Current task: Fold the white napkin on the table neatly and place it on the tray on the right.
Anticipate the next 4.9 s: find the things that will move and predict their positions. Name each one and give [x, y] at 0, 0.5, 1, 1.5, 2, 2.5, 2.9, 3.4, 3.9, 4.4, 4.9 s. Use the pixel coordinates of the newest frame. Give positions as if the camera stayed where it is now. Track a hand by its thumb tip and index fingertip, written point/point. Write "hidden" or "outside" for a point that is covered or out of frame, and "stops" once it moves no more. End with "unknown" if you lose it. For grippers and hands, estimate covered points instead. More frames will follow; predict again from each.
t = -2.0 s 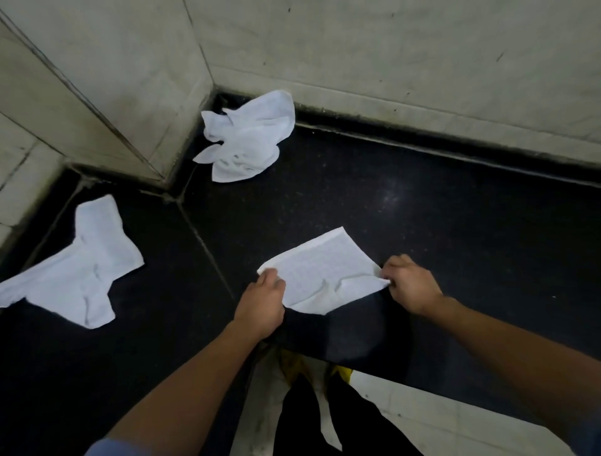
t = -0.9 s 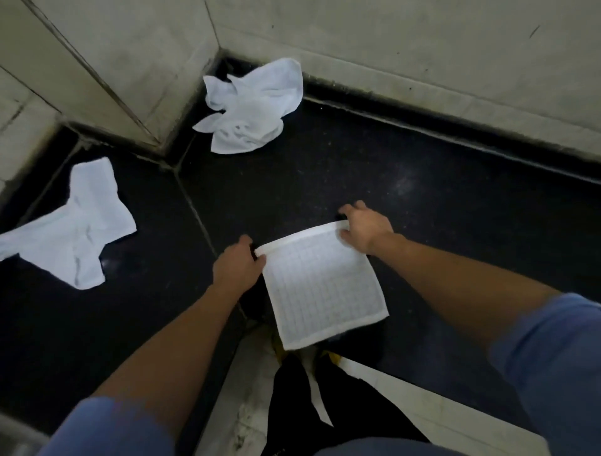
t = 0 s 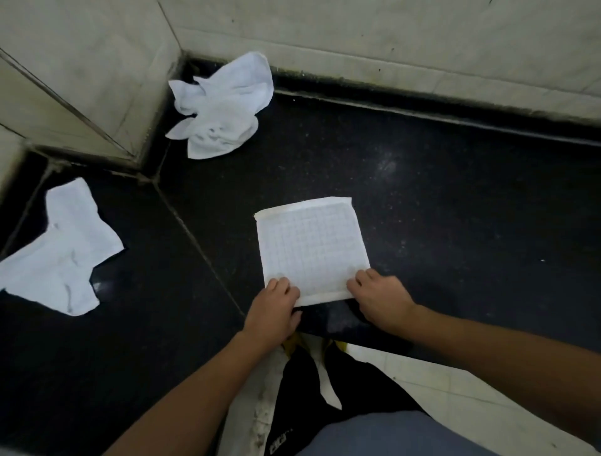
white napkin: [311, 250] [316, 263] [315, 252] [316, 245] [314, 250] [313, 249] [280, 255] [280, 251] [286, 250] [286, 252] [281, 255]
left hand: [301, 313]/[295, 300] [279, 329]/[281, 323] [264, 244]/[265, 244] [274, 239]/[270, 237] [269, 285]/[265, 290] [271, 270]/[270, 244] [232, 266]/[234, 253] [227, 270]/[229, 263] [267, 271]/[271, 249] [268, 271]/[271, 250] [234, 284]/[237, 268]
right hand: [380, 321]/[370, 303] [379, 305]/[376, 299] [358, 230]/[362, 228] [357, 229]/[356, 227] [368, 266]/[372, 267] [350, 237]/[356, 238] [282, 244]/[289, 244] [264, 254]/[268, 254] [300, 225]/[310, 205] [313, 269]/[316, 270] [276, 236]/[272, 216]

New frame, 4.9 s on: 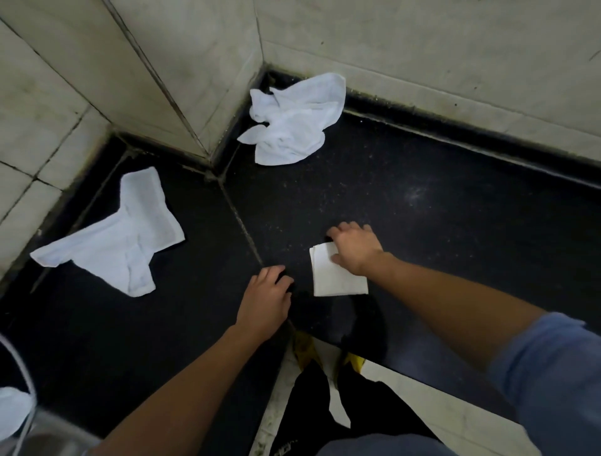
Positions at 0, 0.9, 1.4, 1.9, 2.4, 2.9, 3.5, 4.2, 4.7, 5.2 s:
white napkin: [334, 271] [442, 280] outside outside hidden hidden hidden outside outside outside
left hand: [289, 292]/[293, 277] [348, 255]/[355, 243] outside outside outside outside outside outside outside outside
right hand: [333, 251]/[330, 231] [446, 275]/[453, 265] outside outside unknown

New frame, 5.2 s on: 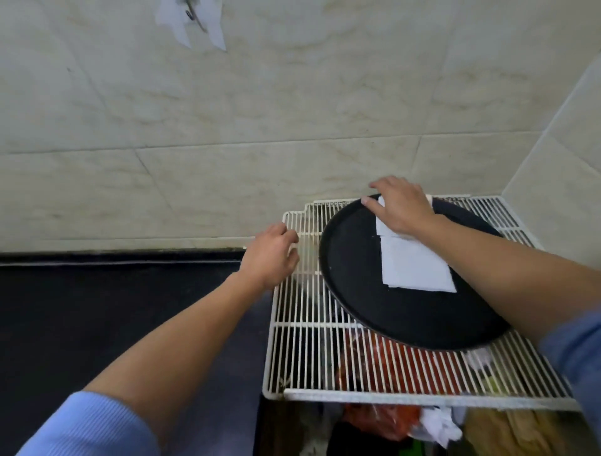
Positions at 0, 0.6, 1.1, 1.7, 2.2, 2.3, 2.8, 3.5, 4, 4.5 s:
left hand: [296, 248]/[295, 238] outside outside outside outside outside outside outside outside outside
right hand: [365, 198]/[372, 185] [65, 305]/[93, 287] outside outside outside outside outside outside outside outside

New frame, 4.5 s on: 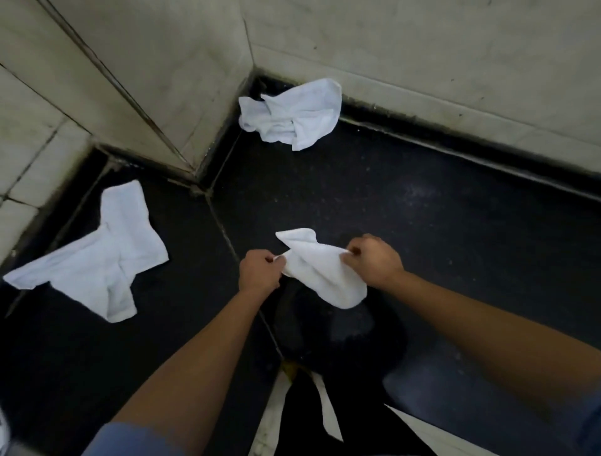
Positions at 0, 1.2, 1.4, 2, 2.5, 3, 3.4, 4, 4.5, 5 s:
white napkin: [324, 269] [289, 245] [286, 251] [312, 275] [325, 285] [323, 273] [318, 268] [320, 271] [329, 284] [332, 283]
left hand: [281, 259]/[280, 271] [242, 273]/[244, 281] [237, 278]/[239, 287] [281, 320]/[268, 335] [274, 258]/[274, 246] [258, 231]/[258, 231] [296, 292]/[297, 295] [317, 330]/[306, 319] [313, 341]/[309, 328] [319, 342]/[318, 332]
right hand: [344, 253]/[348, 257] [310, 229]/[308, 217] [301, 260]/[305, 250] [342, 268]/[355, 268] [361, 236]/[369, 227] [350, 215]/[354, 208] [360, 272]/[358, 270] [382, 325]/[384, 317] [382, 328]/[380, 324] [393, 328]/[392, 325]

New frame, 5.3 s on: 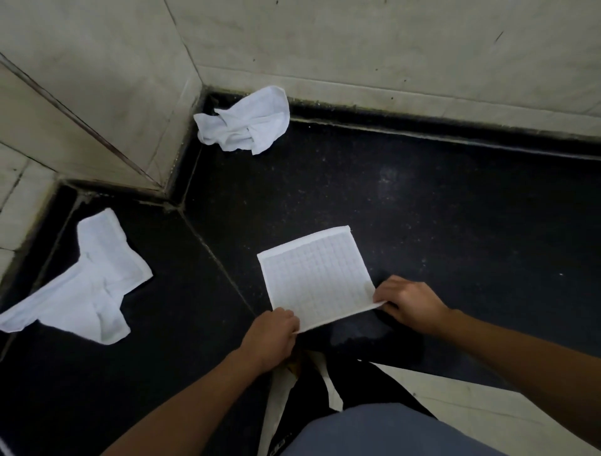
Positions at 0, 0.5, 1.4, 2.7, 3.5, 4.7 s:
white napkin: [316, 278] [308, 265] [306, 261] [309, 265] [274, 280] [288, 275]
left hand: [294, 334]/[291, 335] [257, 263]/[259, 264] [276, 297]/[269, 306] [275, 294]/[268, 262] [242, 313]/[238, 300] [271, 293]/[273, 279]
right hand: [382, 310]/[377, 304] [342, 236]/[345, 234] [352, 262]/[361, 251] [345, 244]/[356, 238] [272, 263]/[272, 260] [318, 288]/[322, 288]

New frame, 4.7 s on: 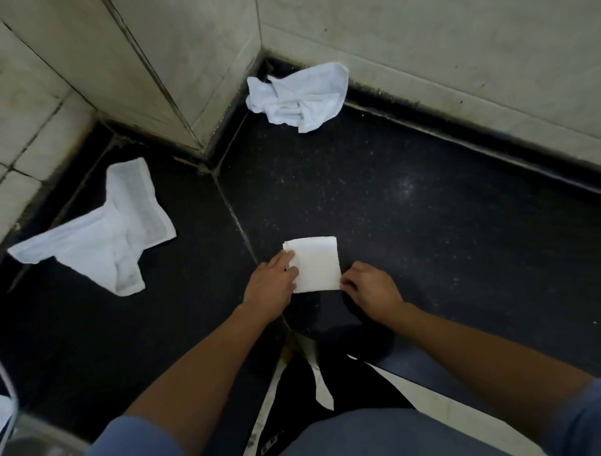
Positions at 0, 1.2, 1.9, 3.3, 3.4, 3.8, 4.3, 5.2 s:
white napkin: [314, 264] [409, 279] outside hidden hidden outside outside outside
left hand: [294, 279]/[298, 265] [303, 270]/[306, 262] outside outside outside outside outside outside
right hand: [342, 284]/[345, 284] [403, 256]/[417, 262] outside unknown

